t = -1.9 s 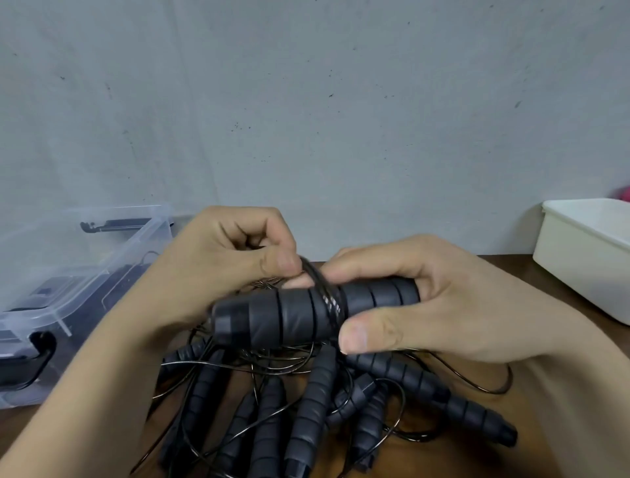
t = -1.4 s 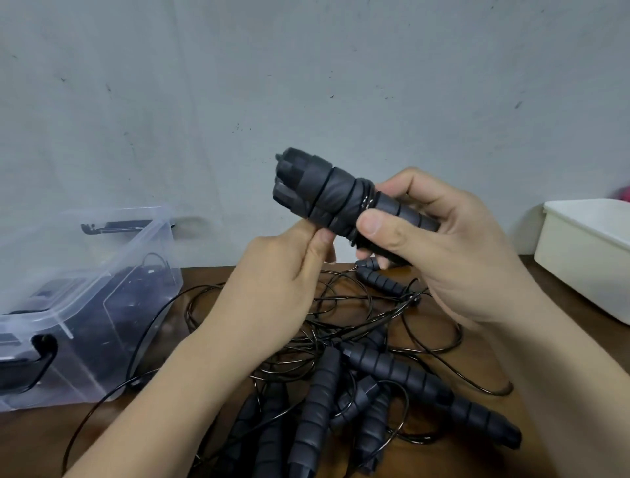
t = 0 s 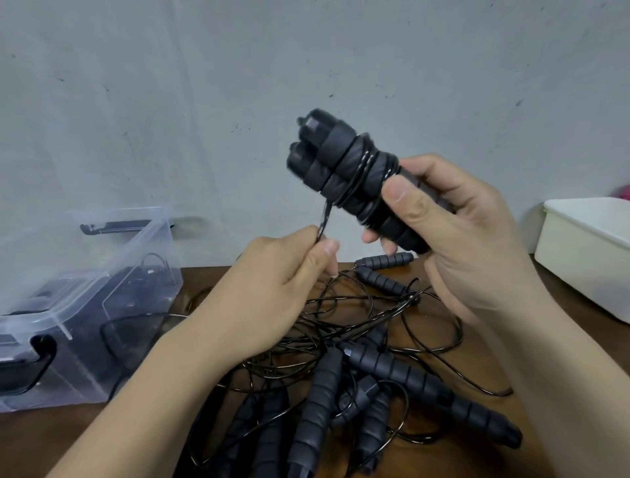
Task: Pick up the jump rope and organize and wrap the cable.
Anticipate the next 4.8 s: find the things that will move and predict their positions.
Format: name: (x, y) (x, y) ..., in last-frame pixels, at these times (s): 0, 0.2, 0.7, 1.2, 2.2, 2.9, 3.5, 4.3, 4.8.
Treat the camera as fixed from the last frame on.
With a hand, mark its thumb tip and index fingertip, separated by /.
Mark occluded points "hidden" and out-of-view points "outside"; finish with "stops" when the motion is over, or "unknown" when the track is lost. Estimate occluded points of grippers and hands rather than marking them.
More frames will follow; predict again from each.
black jump rope with foam handles: (364, 183) (367, 194) (346, 297) (371, 231) (350, 286) (357, 194) (365, 228) (361, 227) (376, 191)
left hand: (331, 238)/(331, 273) (339, 251)/(317, 279) (333, 300)/(292, 280) (306, 250)/(349, 258) (334, 285)/(299, 281) (344, 255)/(331, 293) (310, 251)/(305, 265) (302, 246)/(300, 271) (353, 260)/(323, 287)
right hand: (390, 193)/(380, 185) (378, 207)/(380, 192) (361, 291)/(355, 293) (425, 213)/(372, 238) (365, 291)/(366, 287) (406, 201)/(368, 205) (370, 243)/(373, 228) (418, 212)/(370, 224) (395, 190)/(386, 187)

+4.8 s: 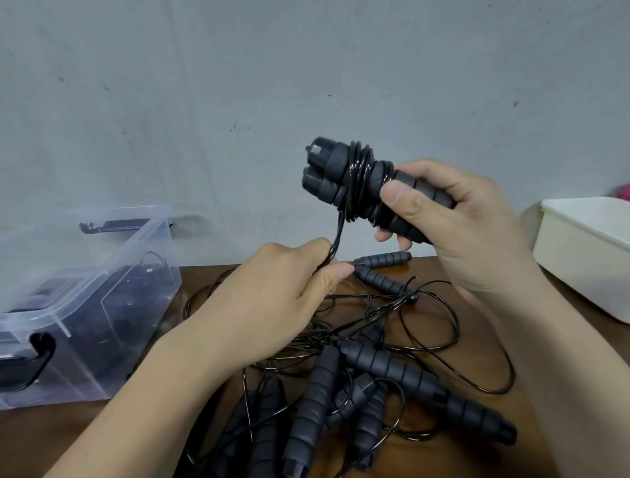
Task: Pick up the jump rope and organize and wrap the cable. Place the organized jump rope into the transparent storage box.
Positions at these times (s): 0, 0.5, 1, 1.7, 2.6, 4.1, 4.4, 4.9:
black jump rope with foam handles: (372, 190) (341, 276) (343, 281) (344, 208) (242, 230) (77, 267) (92, 251) (105, 254)
left hand: (349, 259)/(320, 285) (330, 283)/(290, 285) (286, 214)/(272, 257) (305, 225)/(308, 253) (249, 208)/(261, 220) (98, 277)/(115, 270) (115, 252)/(127, 241) (127, 255)/(133, 237)
right hand: (391, 189)/(383, 186) (352, 271)/(349, 270) (377, 261)/(346, 270) (364, 214)/(353, 205) (261, 272)/(260, 223) (68, 263)/(75, 255) (67, 263)/(78, 259) (68, 262)/(81, 263)

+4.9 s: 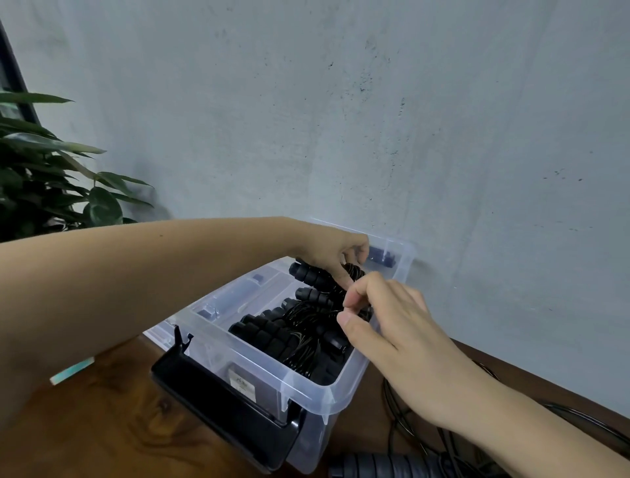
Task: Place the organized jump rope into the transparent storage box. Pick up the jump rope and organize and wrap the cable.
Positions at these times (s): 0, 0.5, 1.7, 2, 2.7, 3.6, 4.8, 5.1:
left hand: (351, 286)/(359, 266) (352, 275)/(357, 255) (348, 276)/(365, 255) (360, 244)/(366, 237) outside outside outside outside
right hand: (344, 314)/(349, 313) (347, 315)/(351, 319) (350, 308)/(353, 323) (398, 290)/(378, 274) outside outside unknown

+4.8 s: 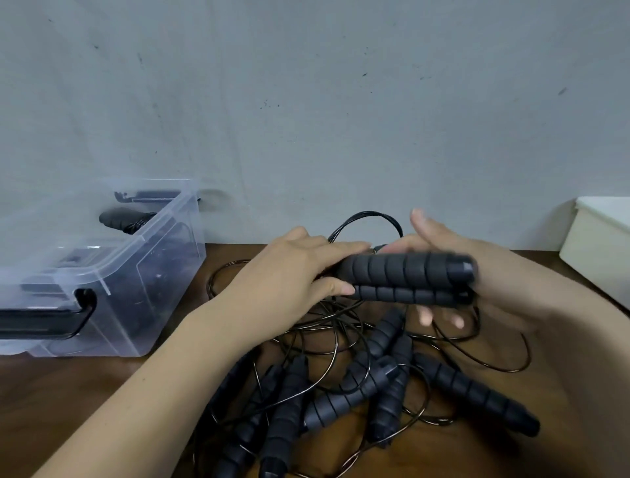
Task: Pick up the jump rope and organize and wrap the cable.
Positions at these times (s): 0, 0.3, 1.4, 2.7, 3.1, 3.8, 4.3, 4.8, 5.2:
black jump rope with foam handles: (399, 278) (394, 289) (456, 198) (415, 261) (455, 267) stops
black jump rope with foam handles: (386, 370) (386, 370) (386, 370) (386, 370) (386, 370) (386, 370) (403, 388) (479, 340) (576, 327)
left hand: (353, 284)/(366, 239) (362, 312)/(376, 247) (321, 286)/(334, 257) (303, 217)/(330, 194) (360, 253)/(361, 249) (376, 295)/(373, 291) (403, 348)/(400, 351) (432, 311)/(456, 286) (407, 251)/(406, 255)
right hand: (404, 210)/(374, 261) (405, 330)/(385, 309) (453, 240)/(437, 231) (406, 263)/(413, 238) (383, 294)/(372, 281) (410, 298)/(394, 296) (395, 347)/(420, 360) (453, 329)/(448, 319) (508, 292)/(524, 292)

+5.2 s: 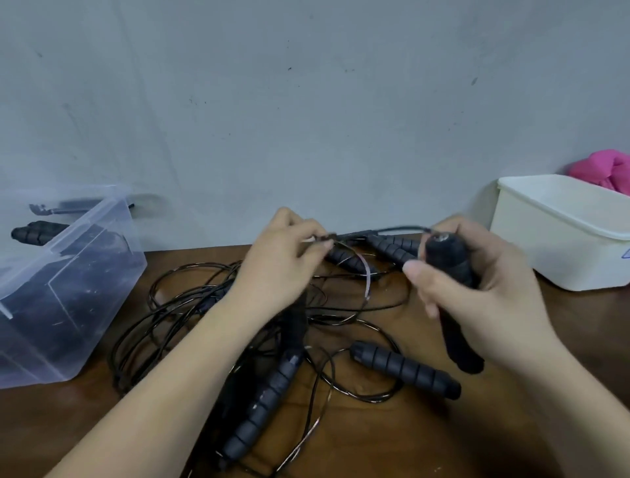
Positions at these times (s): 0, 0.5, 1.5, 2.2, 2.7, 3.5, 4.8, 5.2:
black jump rope with foam handles: (453, 296) (304, 243) (259, 294) (284, 255) (283, 252) (256, 225) (251, 223) (285, 204)
left hand: (331, 240)/(331, 244) (280, 142)/(276, 121) (185, 141)/(190, 116) (250, 183)/(248, 167) (240, 169)/(240, 150) (209, 155)/(190, 205) unknown
right hand: (407, 270)/(422, 268) (312, 211)/(313, 218) (238, 288)/(237, 296) (266, 253)/(253, 220) (264, 254)/(255, 235) (250, 262)/(252, 187) (242, 247)/(240, 221) unknown

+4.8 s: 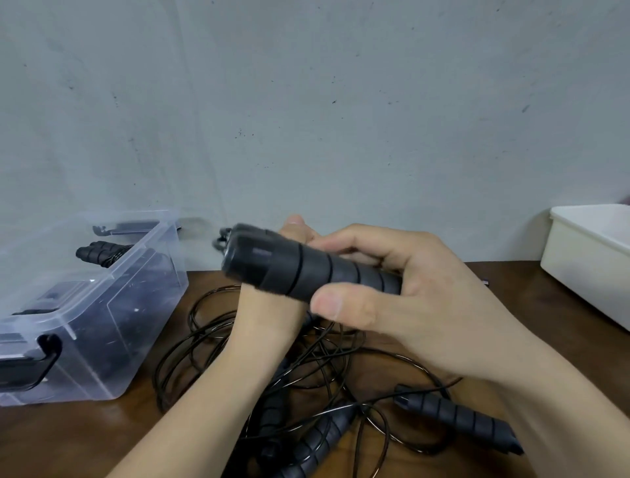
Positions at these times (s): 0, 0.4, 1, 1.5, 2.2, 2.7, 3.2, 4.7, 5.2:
black jump rope with foam handles: (315, 271) (349, 251) (395, 226) (384, 196) (344, 257) (302, 376) (410, 187) (395, 197) (377, 351)

